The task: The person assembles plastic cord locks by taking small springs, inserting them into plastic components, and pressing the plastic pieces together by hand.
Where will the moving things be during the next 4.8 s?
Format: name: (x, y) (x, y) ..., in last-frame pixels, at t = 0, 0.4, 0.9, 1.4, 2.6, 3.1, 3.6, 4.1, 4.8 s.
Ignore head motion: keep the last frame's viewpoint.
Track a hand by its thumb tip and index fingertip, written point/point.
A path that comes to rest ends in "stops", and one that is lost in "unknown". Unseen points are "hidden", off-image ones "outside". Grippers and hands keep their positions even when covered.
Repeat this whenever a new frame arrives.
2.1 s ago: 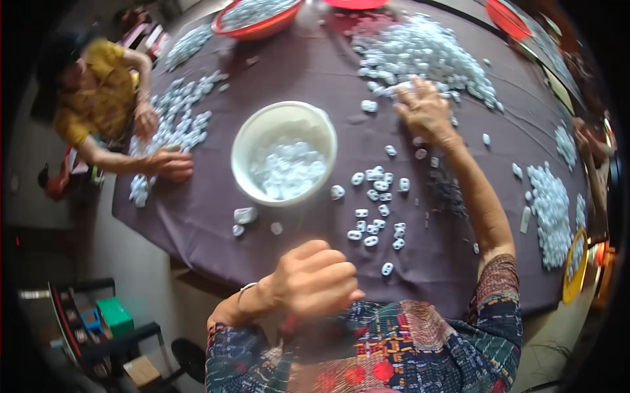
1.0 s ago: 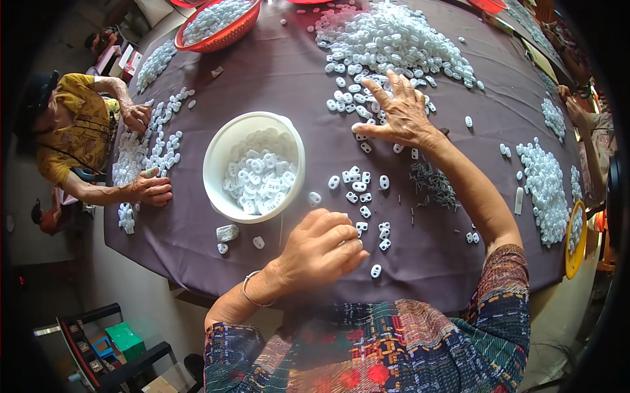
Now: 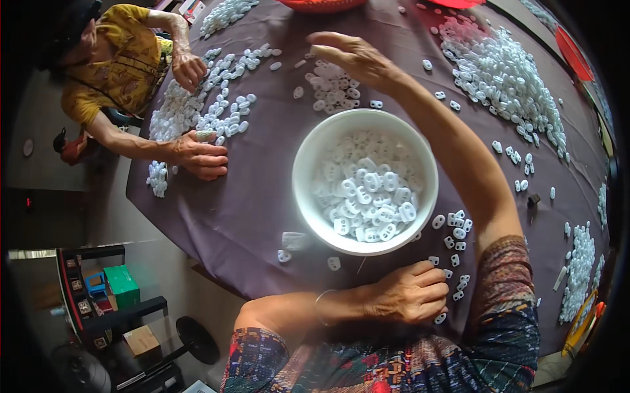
bunch of white plastic cord lock shells: (333, 88) (306, 87) (302, 82) stops
small white plastic plunger: hidden hidden hidden hidden hidden (445, 250) (483, 276) (477, 290) (485, 289)
white oval cord lock shell: hidden hidden hidden hidden (413, 277) (420, 274) (429, 272) (425, 284) (438, 276)
left hand: (440, 306)/(439, 298) (439, 309)/(434, 303) (439, 298)/(439, 293) (420, 292)/(427, 286) (403, 278)/(408, 276) (418, 287)/(426, 283) (423, 274)/(428, 262) (420, 284)/(422, 276) (426, 285)/(433, 281)
right hand: (315, 56)/(309, 39) (321, 85)/(308, 64) (494, 173)/(483, 157) (518, 298)/(518, 283) (474, 272)/(480, 263) (445, 252)/(455, 247) (483, 279)/(482, 274) (479, 293)/(479, 286) (486, 290)/(485, 288)

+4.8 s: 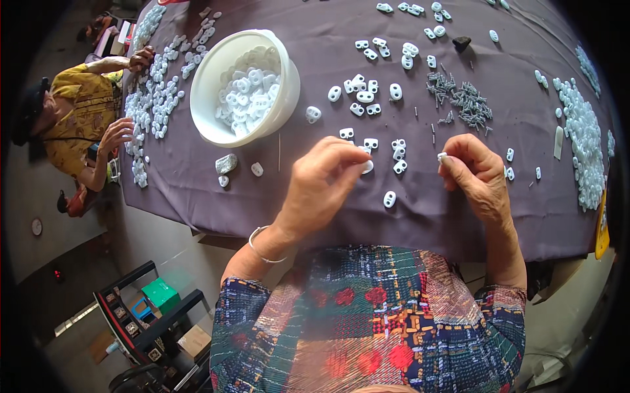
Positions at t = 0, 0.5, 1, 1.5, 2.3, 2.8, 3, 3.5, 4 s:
bunch of white plastic cord lock shells: hidden hidden hidden hidden hidden outside outside outside (242, 20)
small white plastic plunger: (442, 157) (451, 155) (449, 148) (445, 158) (429, 159) hidden hidden hidden hidden
white oval cord lock shell: (364, 150) (372, 132) hidden hidden hidden hidden hidden hidden hidden
left hand: (357, 166)/(360, 157) (354, 134)/(358, 122) (378, 111)/(376, 101) (392, 108)/(388, 104) (372, 143)/(371, 136) (371, 148)/(371, 144) (366, 145)/(365, 141) (381, 155)/(381, 146) (394, 176)/(393, 166)
right hand: (444, 158)/(443, 157) (453, 156)/(451, 155) (452, 149)/(449, 149) (449, 159)/(447, 159) (433, 164)/(435, 161) outside outside outside outside

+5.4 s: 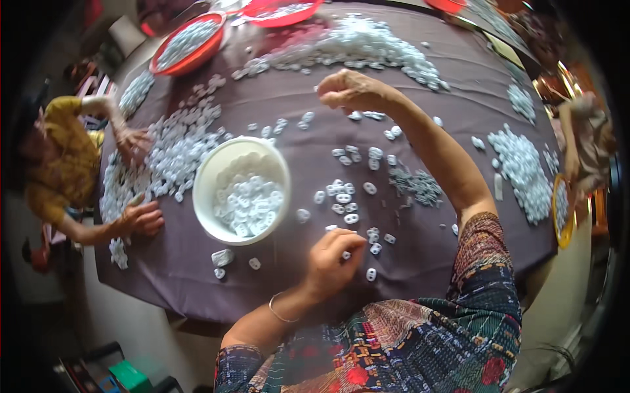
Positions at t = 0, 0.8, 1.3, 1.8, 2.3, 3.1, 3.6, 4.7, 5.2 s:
bunch of white plastic cord lock shells: (413, 65) (408, 62) (349, 85) (339, 128) (351, 133) stops
left hand: (360, 245)/(361, 242) (358, 253)/(362, 249) (361, 252)/(366, 245) (364, 247)/(369, 242) (362, 244)/(366, 240) (368, 242)/(370, 238) (341, 235)/(343, 231) outside unknown
right hand: (323, 102)/(320, 100) (424, 52)/(426, 50) (352, 84)/(342, 73) (349, 123)/(342, 104) (404, 120)/(400, 112) (392, 383)/(380, 390) outside outside outside

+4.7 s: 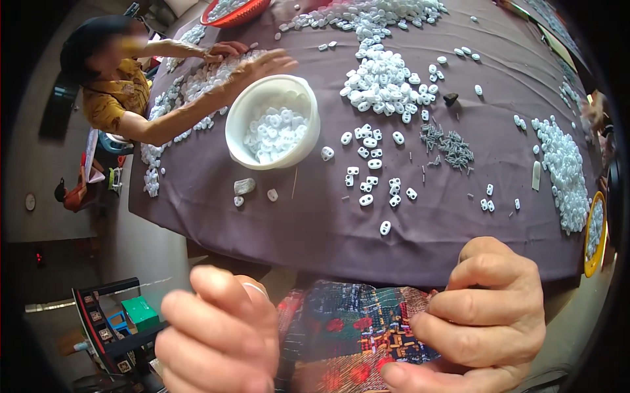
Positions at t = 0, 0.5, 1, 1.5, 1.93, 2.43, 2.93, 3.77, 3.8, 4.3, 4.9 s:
left hand: outside outside outside (242, 349)/(229, 387) (207, 311)/(194, 327) (165, 360)/(178, 390) (231, 373)/(204, 373) (331, 200)/(326, 191) (333, 198)/(329, 188) (330, 184)/(326, 175) (346, 178)/(342, 172)
right hand: (407, 377)/(384, 368) (400, 392)/(401, 375) (410, 356)/(389, 359) outside outside/(422, 384) outside outside (411, 185)/(408, 180) (403, 183)/(401, 178) (371, 185)/(369, 175) (400, 183)/(401, 178)

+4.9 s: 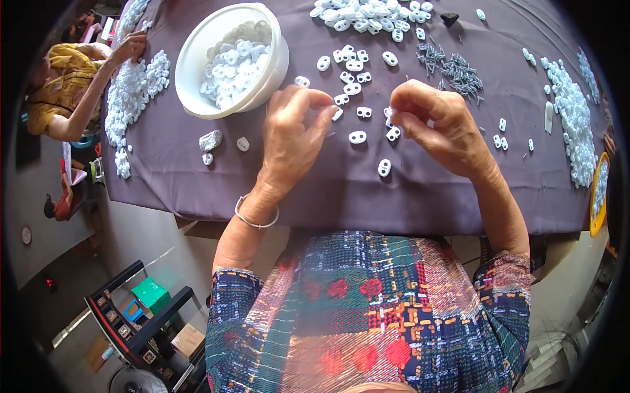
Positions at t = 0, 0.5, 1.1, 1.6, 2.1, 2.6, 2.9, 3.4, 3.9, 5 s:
small white plastic plunger: (389, 113) (400, 121) (393, 124) (393, 127) (390, 132) (386, 135) (390, 126) (390, 127) (387, 129) (385, 137)
small metal spring: (332, 135) (332, 135) (364, 131) (386, 132) (384, 135) (382, 138) (383, 131) (384, 132) (383, 133) (381, 140)
left hand: (329, 112)/(323, 106) (313, 139)/(306, 129) (358, 134)/(349, 122) (380, 136)/(373, 116) (380, 139)/(372, 119) (377, 141)/(370, 124) (382, 138)/(372, 113) (378, 138)/(377, 131) (378, 137)/(376, 131) (378, 145)/(378, 143)
right hand: (398, 113)/(399, 107) (405, 121)/(401, 115) (400, 124)/(395, 128) (399, 126)/(396, 131) (397, 130)/(393, 132) (393, 135)/(389, 139) (396, 126)/(392, 130) (396, 125)/(392, 129) (395, 130)/(392, 130) (392, 139)/(390, 140)

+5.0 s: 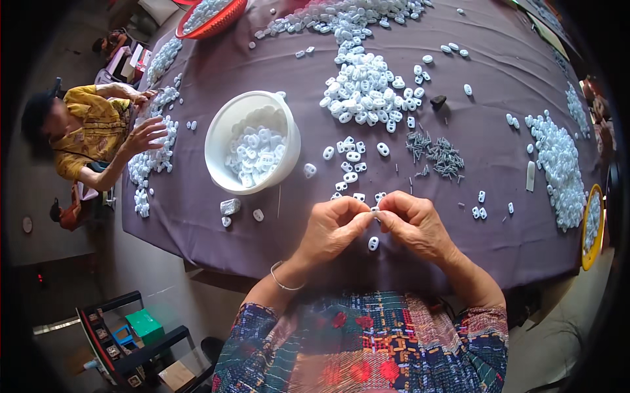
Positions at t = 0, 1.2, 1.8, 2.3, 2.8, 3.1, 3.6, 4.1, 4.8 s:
small white plastic plunger: (375, 211) (376, 206) (381, 194) (386, 190) (385, 187) (385, 187) (382, 197) (379, 202) (379, 201)
left hand: (369, 217)/(369, 215) (372, 211)/(372, 209) (363, 239)/(357, 227) (361, 221)/(356, 215) (371, 208)/(366, 204) (371, 207)/(368, 203) (372, 204)/(366, 187) stops
right hand: (380, 213)/(379, 213) (381, 207)/(381, 210) (384, 194)/(384, 199) (389, 191)/(387, 198) (389, 187)/(388, 192) (389, 187)/(388, 192) (386, 198)/(385, 202) stops

